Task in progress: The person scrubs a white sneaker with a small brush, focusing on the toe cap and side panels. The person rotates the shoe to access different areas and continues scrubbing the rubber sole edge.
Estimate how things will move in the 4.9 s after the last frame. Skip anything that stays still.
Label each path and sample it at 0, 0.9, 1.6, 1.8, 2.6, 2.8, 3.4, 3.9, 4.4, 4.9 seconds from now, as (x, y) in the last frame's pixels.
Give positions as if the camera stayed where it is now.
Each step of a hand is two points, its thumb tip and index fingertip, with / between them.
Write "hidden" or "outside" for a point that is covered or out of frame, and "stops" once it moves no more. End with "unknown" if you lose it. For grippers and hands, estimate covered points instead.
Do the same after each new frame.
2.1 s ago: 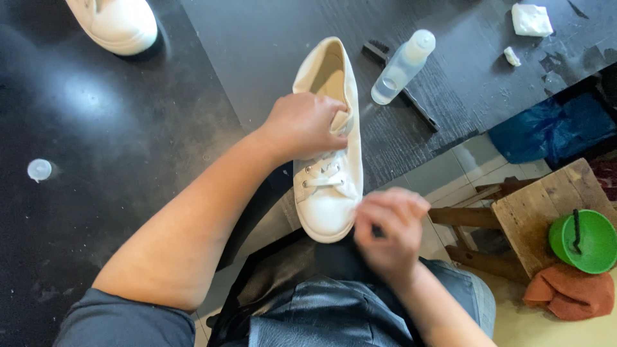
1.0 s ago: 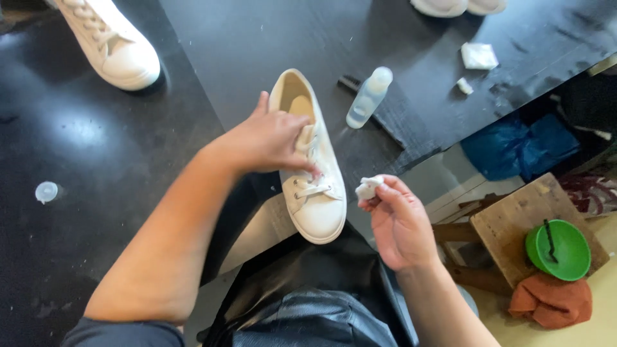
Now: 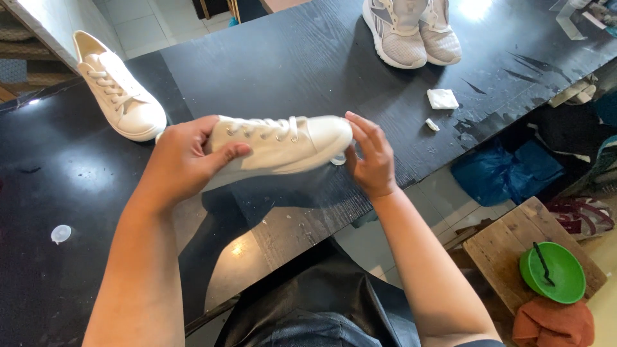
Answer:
white canvas sneaker: (260, 149) (299, 149) (313, 162) (313, 167) (308, 170) (305, 173) (300, 182) stops
small white cotton wad: hidden hidden (367, 120) (369, 119) (359, 122) (361, 121) (281, 236) (294, 227) (294, 220) (292, 214)
clear plastic bottle: (338, 158) (323, 200) (360, 145) (363, 147) (355, 139) stops
left hand: (251, 150)/(235, 149) (271, 146)/(274, 142) (298, 169)/(298, 145) (302, 173)/(302, 151) (298, 189)/(297, 171) (292, 184)/(297, 169) (290, 200)/(281, 205) (290, 197)/(287, 202) (289, 200)/(288, 204) (291, 203)/(297, 198)
right hand: (343, 140)/(344, 124) (328, 189)/(343, 156) (364, 127)/(366, 116) (366, 129)/(368, 117) (362, 126)/(359, 122) (364, 124)/(362, 119) (288, 240)/(283, 240) (292, 228)/(299, 223) (294, 220)/(299, 217) (298, 212)/(297, 210)

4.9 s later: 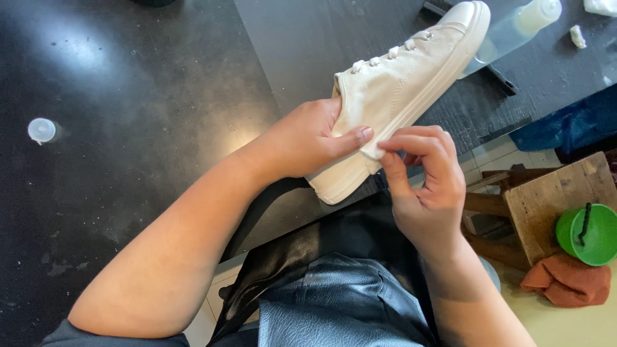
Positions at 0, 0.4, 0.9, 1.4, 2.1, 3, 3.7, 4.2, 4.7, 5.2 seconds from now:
small white cotton wad: (374, 151) (370, 155) (363, 161) (326, 195) (357, 170) (327, 195) (352, 173) (334, 186) (312, 200) (320, 196)
left hand: (370, 133)/(368, 124) (370, 130)/(360, 132) (370, 127)/(357, 130) (370, 126)/(355, 128) (370, 129)/(356, 132) stops
right hand: (385, 149)/(384, 147) (374, 169)/(374, 157) (371, 183)/(370, 170) (342, 203)/(334, 199) (370, 166)/(368, 176) (346, 194)/(339, 198) (356, 176)/(348, 173) (346, 193)/(347, 192) (328, 207)/(322, 200) (335, 203)/(329, 199)

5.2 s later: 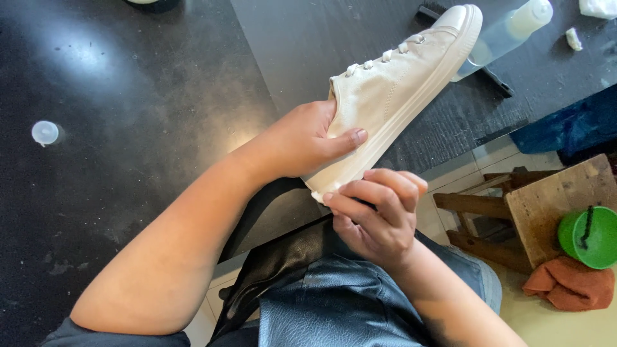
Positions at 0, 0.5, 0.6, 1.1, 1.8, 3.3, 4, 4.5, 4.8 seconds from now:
small white cotton wad: (319, 197) (363, 162) (350, 177) (368, 151) (351, 168) (348, 175) (368, 153) (333, 185) (349, 167)
right hand: (334, 204)/(327, 200) (374, 163)/(373, 168) (362, 188)/(365, 194) (383, 146)/(377, 154) (362, 169)/(359, 173) (362, 176)/(359, 182) (385, 145)/(378, 154) (346, 184)/(338, 194) (361, 165)/(358, 171)

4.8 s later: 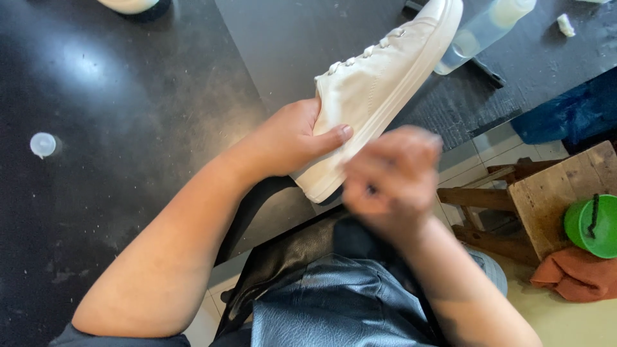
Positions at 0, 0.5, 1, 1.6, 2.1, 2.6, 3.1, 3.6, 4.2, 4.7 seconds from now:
white canvas sneaker: (370, 95) (371, 98) (372, 97) (370, 96) (370, 95) (368, 96) (364, 136) (376, 139) (365, 133) (365, 130)
small white cotton wad: (340, 165) (352, 154) (350, 150) (360, 142) (337, 169) (352, 153) (313, 191) (326, 185) (371, 156) (320, 185)
left hand: (351, 126)/(339, 128) (349, 132)/(351, 122) (349, 130)/(347, 126) (349, 131)/(349, 123) (348, 130)/(350, 120) (349, 124)/(343, 125) (332, 137)/(320, 154) (354, 138)/(340, 153) (345, 147)/(325, 155) (348, 146)/(325, 154)
right hand: (352, 162)/(349, 168) (364, 157)/(352, 164) (372, 151)/(364, 154) (376, 136)/(375, 145) (366, 164)/(348, 171) (362, 155)/(359, 154) (326, 193)/(319, 194) (340, 193)/(332, 190) (374, 161)/(376, 160) (323, 198)/(327, 197)

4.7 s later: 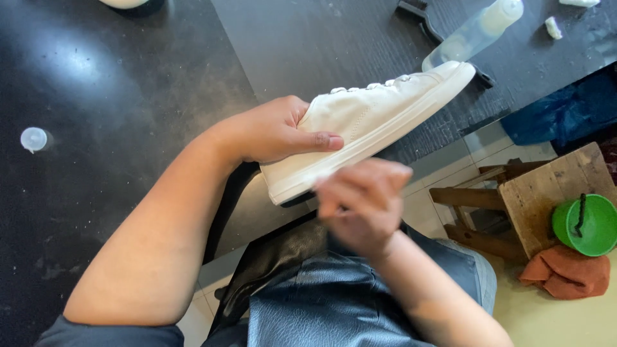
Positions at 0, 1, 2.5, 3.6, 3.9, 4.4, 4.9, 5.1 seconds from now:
white canvas sneaker: (359, 127) (358, 127) (360, 129) (361, 130) (353, 153) (354, 155) (340, 154) (336, 152)
small white cotton wad: (314, 181) (376, 137) (359, 145) (358, 154) (361, 168) (357, 167) (343, 169) (352, 166)
left hand: (342, 143)/(319, 152) (341, 143)/(318, 150) (340, 150)/(323, 156) (343, 147)/(325, 154) (330, 159)/(319, 175) (331, 143)/(335, 172) (329, 150)/(338, 164) (329, 153)/(337, 163)
right hand: (317, 194)/(321, 193) (381, 144)/(378, 148) (371, 152)/(362, 148) (363, 159)/(360, 163) (374, 173)/(367, 170) (368, 173)/(362, 172) (351, 181)/(348, 178) (366, 193)/(360, 165)

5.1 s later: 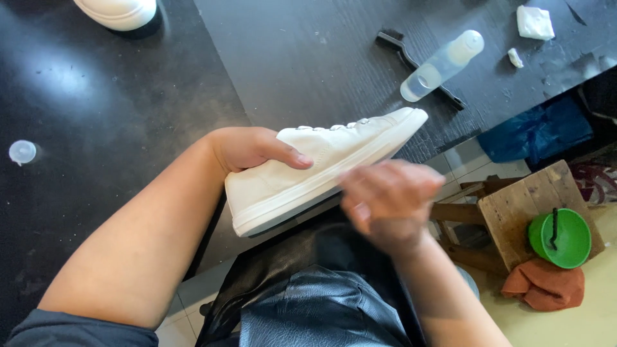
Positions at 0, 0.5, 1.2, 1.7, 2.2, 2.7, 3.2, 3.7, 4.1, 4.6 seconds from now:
small white cotton wad: (338, 178) (374, 153) (379, 153) (343, 181) (392, 136) (349, 168) (397, 131) (337, 175) (359, 161) hidden
left hand: (316, 167)/(324, 176) (308, 186)/(319, 173) (309, 195)/(320, 179) (311, 190)/(321, 179) (309, 193)/(321, 178) (312, 192)/(322, 179) (310, 192)/(318, 181) (297, 192)/(323, 187) stops
right hand: (351, 204)/(345, 178) (374, 164)/(377, 155) (381, 163)/(385, 154) (356, 205)/(353, 189) (398, 138)/(397, 138) (360, 174)/(355, 177) (404, 136)/(401, 135) (346, 183)/(341, 182) (370, 164)/(371, 155) (354, 186)/(367, 155)

